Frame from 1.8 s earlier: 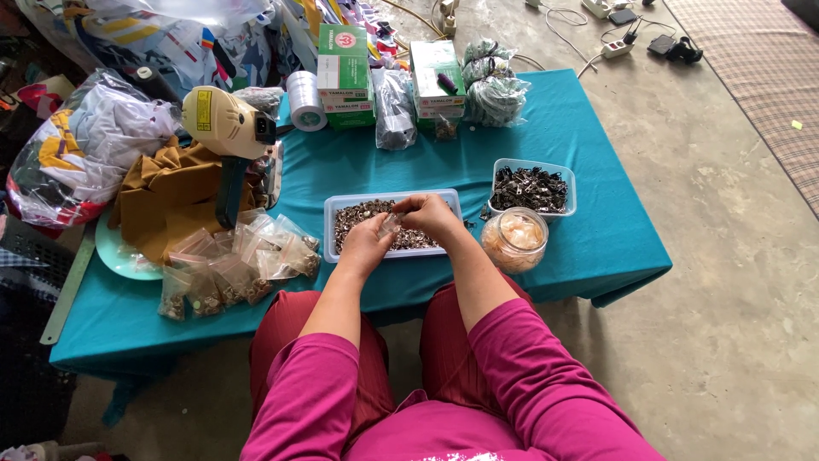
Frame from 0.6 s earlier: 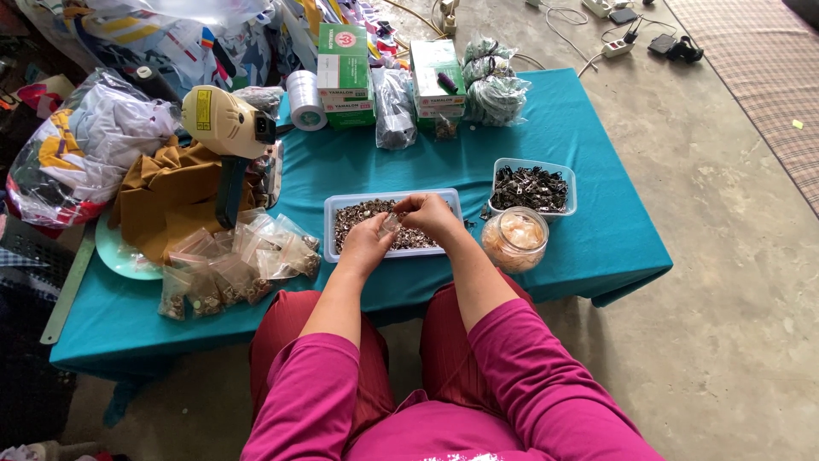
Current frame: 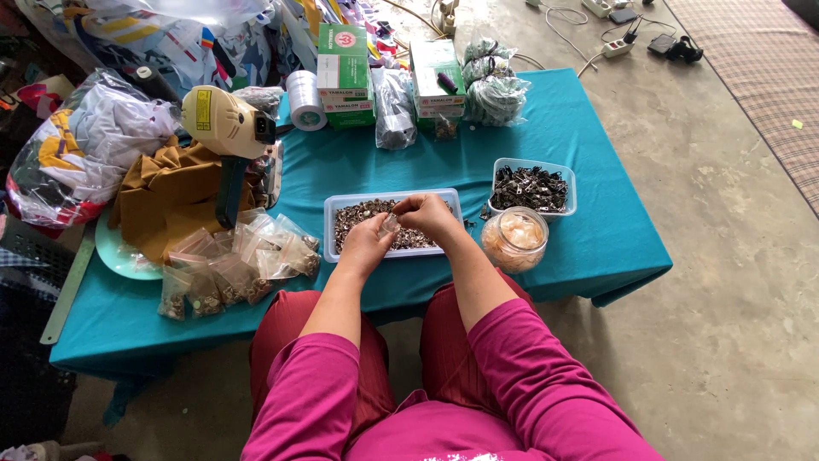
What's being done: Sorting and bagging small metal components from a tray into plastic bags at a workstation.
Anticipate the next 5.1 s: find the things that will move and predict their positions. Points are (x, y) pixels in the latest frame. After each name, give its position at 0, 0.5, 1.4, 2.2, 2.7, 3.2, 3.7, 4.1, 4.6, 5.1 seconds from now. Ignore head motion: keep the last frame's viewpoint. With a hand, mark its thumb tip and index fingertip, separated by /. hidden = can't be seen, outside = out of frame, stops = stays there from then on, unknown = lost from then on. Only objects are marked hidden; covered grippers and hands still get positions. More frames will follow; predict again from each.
small clear zip bag: (389, 225) (389, 225) (389, 225) (388, 224) (385, 218) (387, 226) (390, 211) (393, 215) (388, 232) (275, 246)
left hand: (394, 233)/(388, 215) (394, 235)/(388, 215) (392, 234)/(387, 214) (391, 234)/(387, 214) (395, 226)/(389, 208) (383, 211)/(381, 194) (406, 227)/(405, 211) (404, 233)/(405, 222) (391, 227)/(394, 224) (274, 244)/(281, 239)
right hand: (397, 222)/(390, 209) (399, 223)/(390, 210) (401, 216)/(387, 206) (403, 216)/(379, 196) (417, 216)/(391, 197) (392, 220)/(390, 214) (391, 197)/(393, 184) (397, 195)/(401, 203) (392, 218)/(397, 221) (397, 214)/(397, 208)

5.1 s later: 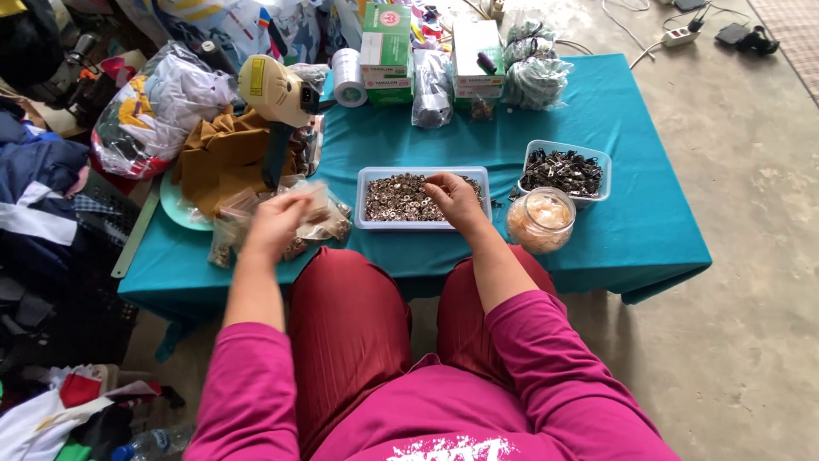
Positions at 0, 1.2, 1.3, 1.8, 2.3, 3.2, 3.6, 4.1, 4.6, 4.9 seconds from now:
small clear zip bag: (308, 202) (266, 230) stops
small clear zip bag: hidden hidden hidden hidden (526, 165) (412, 190) (423, 186) (427, 194) stops
left hand: (308, 204)/(315, 200) (278, 262)/(247, 243) (277, 262)/(246, 243) (266, 230)/(222, 219) (411, 182)/(382, 147) (404, 188)/(405, 187) (403, 177)/(405, 183) (416, 197)/(414, 200) (407, 185)/(414, 187) (413, 198)/(416, 198)
right hand: (424, 185)/(424, 181) (552, 194)/(556, 191) (551, 206)/(555, 201) (536, 206)/(536, 201) (534, 169)/(533, 164) (424, 186)/(420, 188) (438, 177)/(436, 183) (443, 174)/(439, 180) (454, 166)/(451, 174) (451, 172)/(449, 178)

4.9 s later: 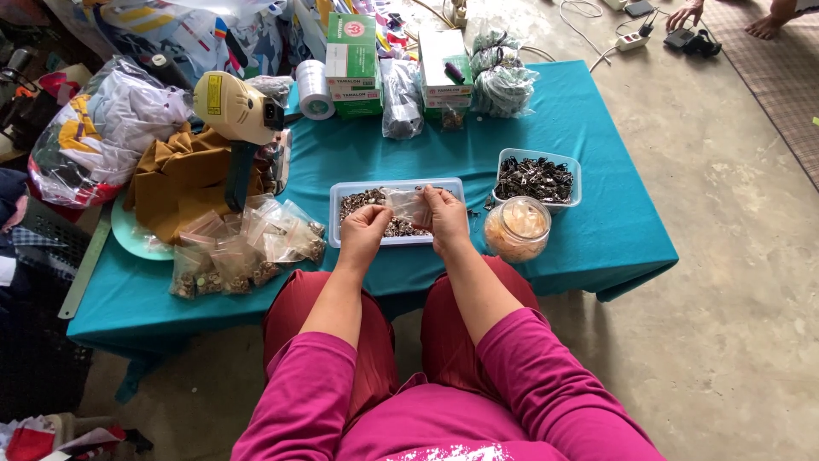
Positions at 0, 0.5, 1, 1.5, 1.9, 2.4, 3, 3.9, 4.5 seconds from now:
small clear zip bag: (406, 206) (402, 223) (399, 211) (388, 201) (394, 226) (392, 219) (391, 208) (386, 221) (389, 231)
left hand: (390, 213)/(393, 213) (393, 217)/(398, 211) (379, 210)/(381, 205) (365, 206)/(339, 177) (412, 244)/(399, 202) (405, 235)/(386, 190) (404, 217)/(395, 218) (385, 224)/(385, 225) (406, 241)/(395, 202)
right hand: (427, 185)/(425, 192) (396, 202)/(398, 203) (423, 182)/(421, 186) (405, 205)/(404, 208) (395, 219)/(399, 227) (403, 201)/(401, 209) (394, 219)/(393, 215) (394, 239)/(388, 233) (390, 220)/(385, 223)

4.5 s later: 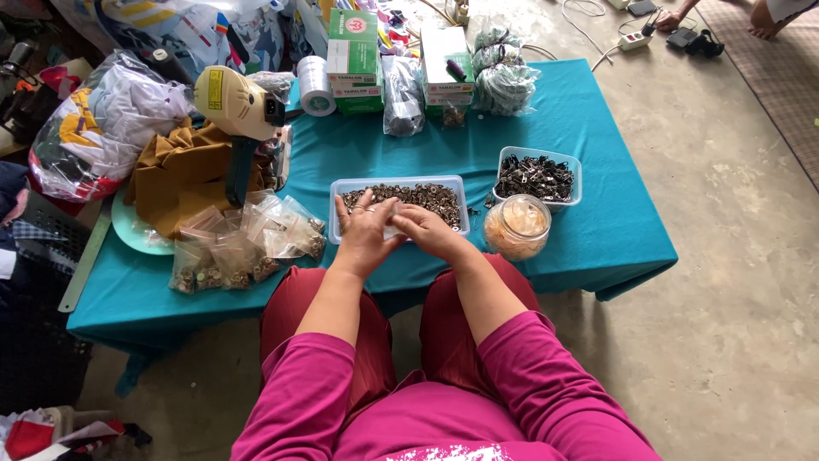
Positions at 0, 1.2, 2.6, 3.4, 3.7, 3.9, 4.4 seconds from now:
small clear zip bag: (390, 228) (395, 222) (383, 204) stops
left hand: (406, 238)/(397, 199) (410, 228)/(401, 209) (396, 214)/(379, 188) (398, 213)/(382, 188) stops
right hand: (392, 217)/(386, 220) (407, 195)/(389, 212) (423, 226)/(415, 220) (425, 192)/(423, 184) (423, 191)/(420, 182) (430, 189)/(426, 185) (420, 198)/(419, 182)

